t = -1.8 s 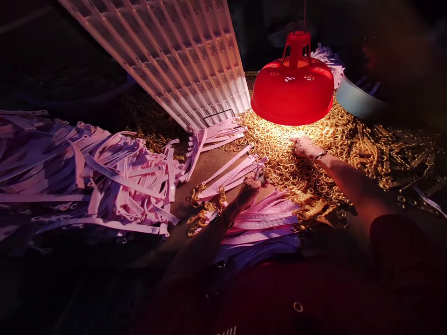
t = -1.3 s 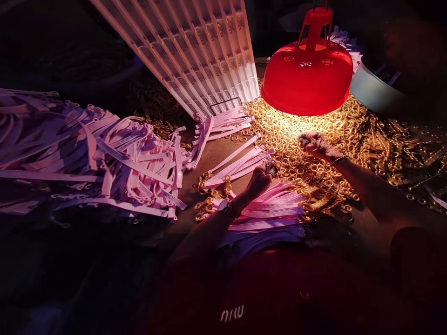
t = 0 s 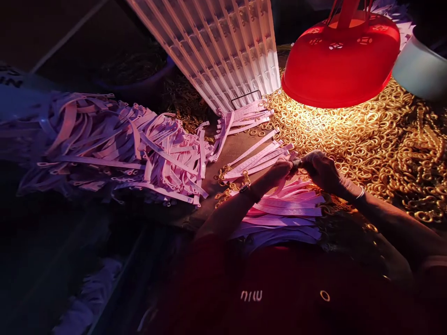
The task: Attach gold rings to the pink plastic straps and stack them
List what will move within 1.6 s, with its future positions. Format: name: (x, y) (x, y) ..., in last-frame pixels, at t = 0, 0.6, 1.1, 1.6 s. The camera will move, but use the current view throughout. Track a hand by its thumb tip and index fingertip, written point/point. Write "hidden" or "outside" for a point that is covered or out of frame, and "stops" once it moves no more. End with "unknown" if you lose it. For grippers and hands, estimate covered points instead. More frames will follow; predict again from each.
left hand: (296, 169)/(295, 170) (293, 160)/(297, 160) (302, 168)/(299, 168) (308, 165)/(300, 168)
right hand: (301, 167)/(306, 168) (310, 147)/(314, 148) (305, 153)/(309, 162) (307, 151)/(312, 161)

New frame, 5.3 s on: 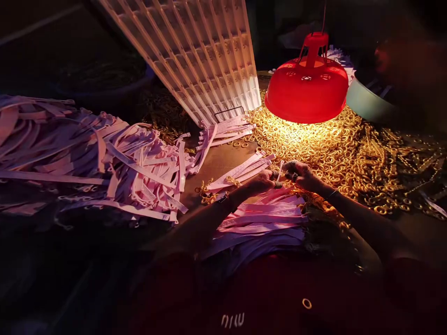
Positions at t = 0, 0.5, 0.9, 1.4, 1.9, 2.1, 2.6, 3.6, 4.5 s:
pink plastic strap: (279, 173) (280, 174) (281, 175) (283, 176) (289, 183) (288, 176) (280, 172) (281, 165) (292, 172)
right hand: (284, 176)/(284, 171) (294, 138)/(291, 136) (294, 144)/(291, 144) (292, 161)/(296, 164) (290, 179)/(295, 179) (287, 173)/(292, 175) (284, 173)/(290, 178) (312, 149)/(311, 150) (297, 163)/(303, 170)

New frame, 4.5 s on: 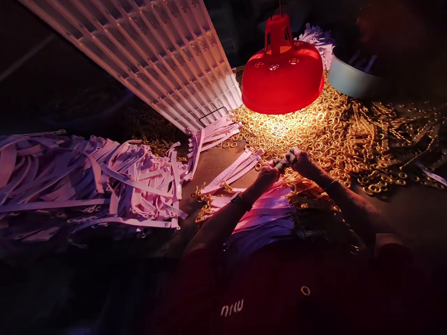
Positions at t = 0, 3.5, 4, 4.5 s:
pink plastic strap: hidden (247, 145) (268, 171) (256, 165)
left hand: (284, 165)/(283, 167) (246, 151)/(245, 146) (271, 177)/(263, 179) (265, 172)/(264, 174)

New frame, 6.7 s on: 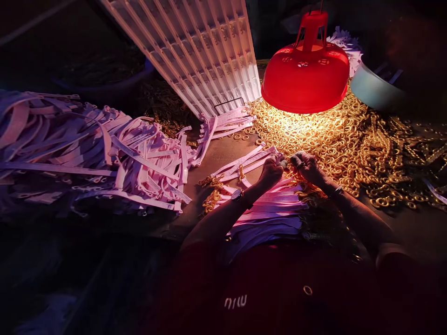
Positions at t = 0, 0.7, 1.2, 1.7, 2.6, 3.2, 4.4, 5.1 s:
pink plastic strap: (279, 160) (278, 167) (275, 166) (281, 165) (298, 196) (290, 184) hidden hidden
pink plastic strap: hidden hidden hidden hidden hidden hidden (253, 152) (272, 154)
right hand: (289, 157)/(294, 165) (285, 158)/(288, 157) (294, 144)/(299, 145) (288, 153)/(291, 161) (295, 209)/(301, 191) (288, 195)/(298, 196) unknown

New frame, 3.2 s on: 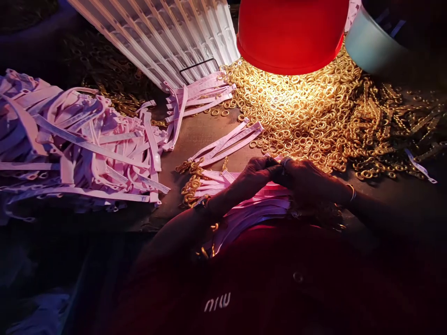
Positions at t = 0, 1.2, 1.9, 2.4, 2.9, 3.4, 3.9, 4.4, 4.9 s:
pink plastic strap: hidden (234, 130) (255, 131) (255, 142) (247, 138) (251, 131) (256, 134) (258, 134) (257, 142)
gold ring: hidden hidden hidden hidden hidden (278, 124) (266, 135) (264, 137) hidden
left hand: (289, 168)/(281, 174) (236, 134)/(235, 131) (254, 138)/(253, 126) (264, 153)/(260, 151) (258, 142)/(256, 141) (268, 129)/(265, 135) (263, 141)/(266, 146) (264, 141)/(268, 136) (267, 128)/(267, 131)

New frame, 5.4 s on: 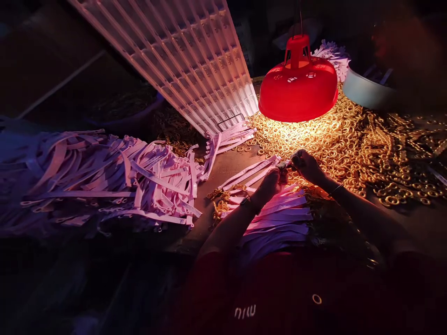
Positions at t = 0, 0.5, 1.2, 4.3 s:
pink plastic strap: (283, 166) (283, 168) (299, 206) hidden
left hand: (288, 167)/(287, 167) (292, 164)/(287, 168) (303, 207)/(297, 214) unknown
right hand: (288, 156)/(294, 162) (287, 158)/(294, 163) (299, 223)/(301, 204) (302, 145)/(300, 143)

